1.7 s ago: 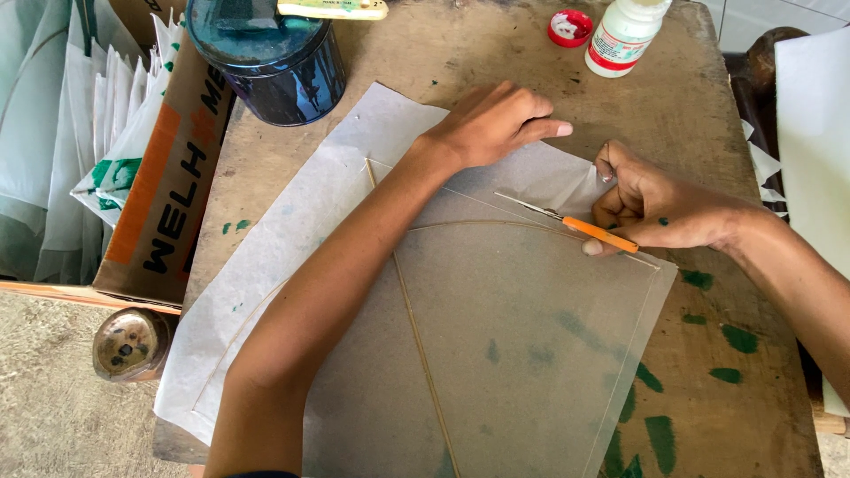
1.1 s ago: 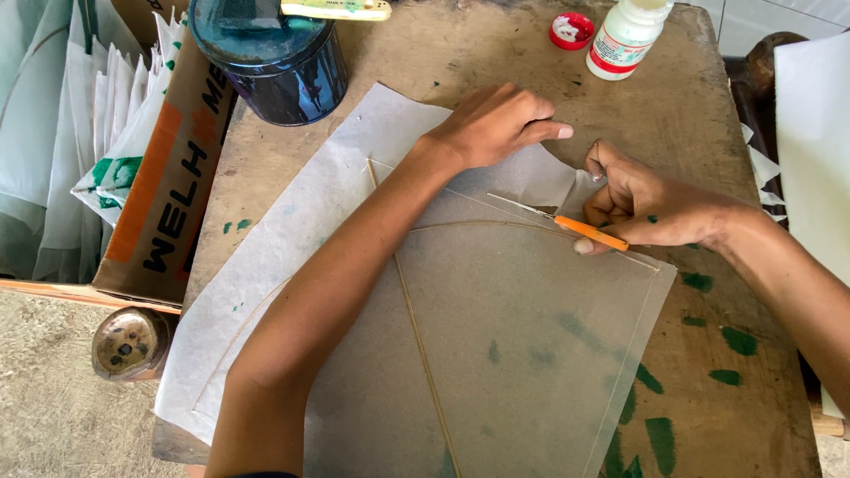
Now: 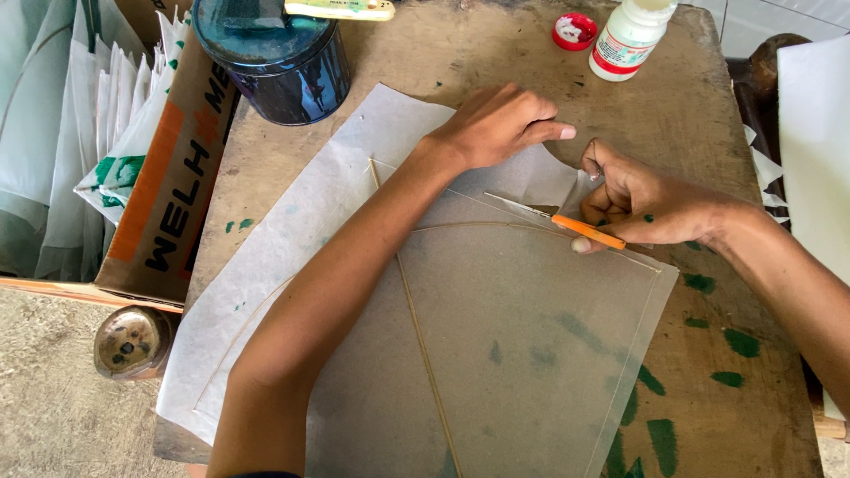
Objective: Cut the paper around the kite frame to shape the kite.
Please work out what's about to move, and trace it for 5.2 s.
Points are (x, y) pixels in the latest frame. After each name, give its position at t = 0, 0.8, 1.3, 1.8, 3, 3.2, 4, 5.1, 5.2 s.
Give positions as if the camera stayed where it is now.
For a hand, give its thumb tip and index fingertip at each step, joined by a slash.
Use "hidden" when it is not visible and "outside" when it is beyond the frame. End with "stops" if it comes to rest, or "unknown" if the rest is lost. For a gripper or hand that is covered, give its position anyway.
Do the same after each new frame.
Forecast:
orange-handled scissors: (559, 219) (550, 216) (544, 213) (544, 215) (530, 209) (531, 210) (533, 210) (527, 210) (521, 208)
left hand: (571, 132)/(521, 137) (572, 130)/(517, 130) (573, 126)/(515, 128) (572, 125)/(516, 128) (574, 121)/(517, 129) (573, 120)/(516, 130) (569, 98)/(503, 119) (500, 128)/(488, 132) (501, 128)/(493, 130)
right hand: (579, 245)/(598, 189) (567, 244)/(586, 185) (562, 241)/(579, 183) (563, 243)/(579, 183) (547, 239)/(568, 181) (552, 238)/(570, 182) (549, 238)/(576, 180) (541, 238)/(568, 182) (534, 236)/(561, 179)

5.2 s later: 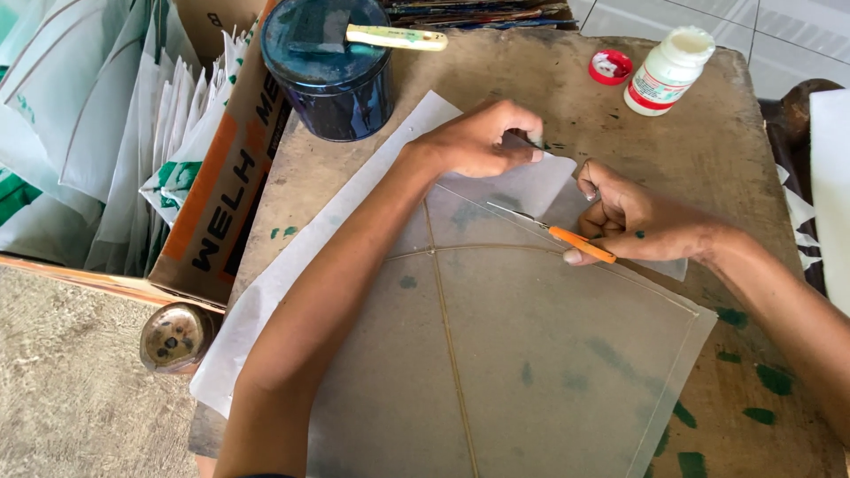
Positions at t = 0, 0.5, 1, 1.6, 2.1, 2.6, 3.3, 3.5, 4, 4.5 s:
right hand: (568, 261)/(597, 207) (559, 251)/(582, 201) (563, 252)/(583, 200) (563, 252)/(584, 199) (566, 254)/(585, 203) (566, 259)/(588, 206) (567, 258)/(588, 206) (560, 255)/(578, 207) (555, 252)/(578, 201) (555, 253)/(580, 200)

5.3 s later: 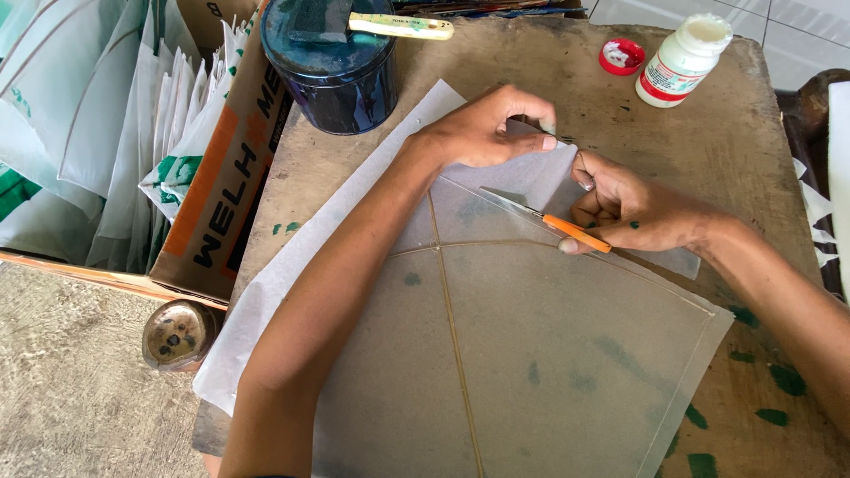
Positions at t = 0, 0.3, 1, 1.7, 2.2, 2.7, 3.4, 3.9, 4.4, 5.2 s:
orange-handled scissors: (549, 219) (546, 218) (543, 217) (537, 215) (535, 216) (533, 215) (528, 211) (529, 214) (528, 213) (522, 209)
left hand: (552, 142)/(535, 148) (554, 141)/(536, 147) (556, 141)/(534, 149) (557, 142)/(540, 150) (556, 142)/(540, 149) (557, 141)/(540, 149) (554, 141)/(542, 148) (517, 117)/(489, 127) (513, 118)/(501, 121) (513, 117)/(504, 120)
right hand: (563, 249)/(587, 198) (559, 247)/(584, 196) (557, 248)/(581, 195) (550, 248)/(570, 196) (548, 246)/(561, 194) (546, 246)/(525, 180) (543, 243)/(561, 192) (544, 244)/(569, 191) (542, 243)/(568, 190) (537, 239)/(561, 187)

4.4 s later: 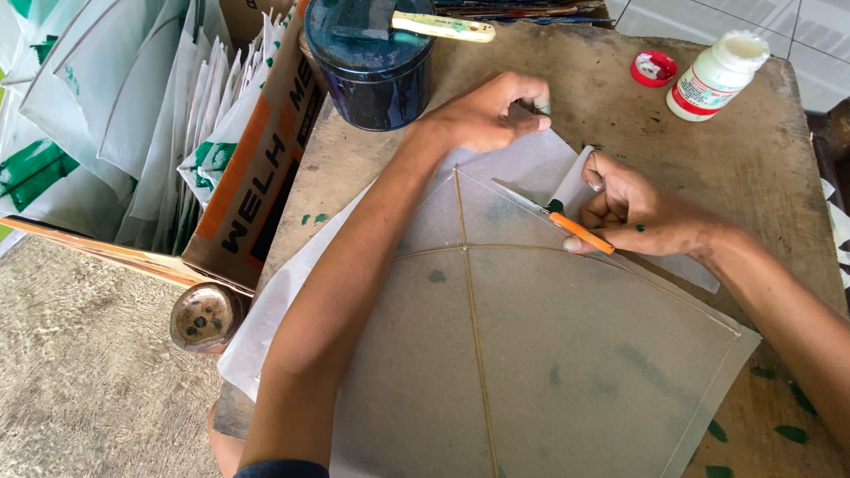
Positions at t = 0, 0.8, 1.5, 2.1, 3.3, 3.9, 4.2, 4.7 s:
orange-handled scissors: (555, 218) (549, 213) (541, 206) (535, 204) (535, 205) (535, 203) (525, 196) (522, 198)
right hand: (568, 248)/(597, 196) (562, 244)/(590, 193) (550, 235)/(580, 189) (544, 232)/(573, 186) (545, 235)/(574, 187) (543, 231)/(571, 186) (532, 224)/(563, 179) (532, 228)/(559, 180)

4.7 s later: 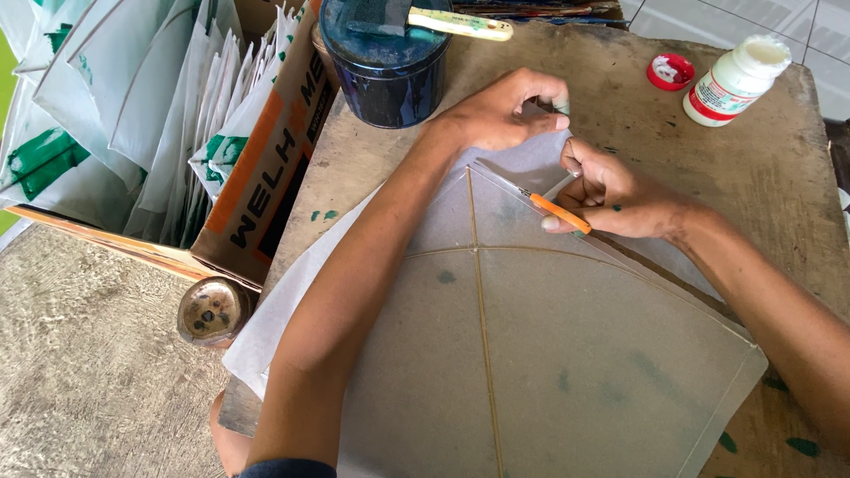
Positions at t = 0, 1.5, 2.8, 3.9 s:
orange-handled scissors: (535, 199) (523, 191) (515, 189) (507, 181)
left hand: (564, 122)/(551, 124) (566, 121)/(553, 123) (549, 77)/(492, 101) (549, 82)/(500, 88)
right hand: (544, 230)/(573, 182) (534, 222)/(562, 174) (523, 218)/(555, 171) (515, 208)/(546, 162)

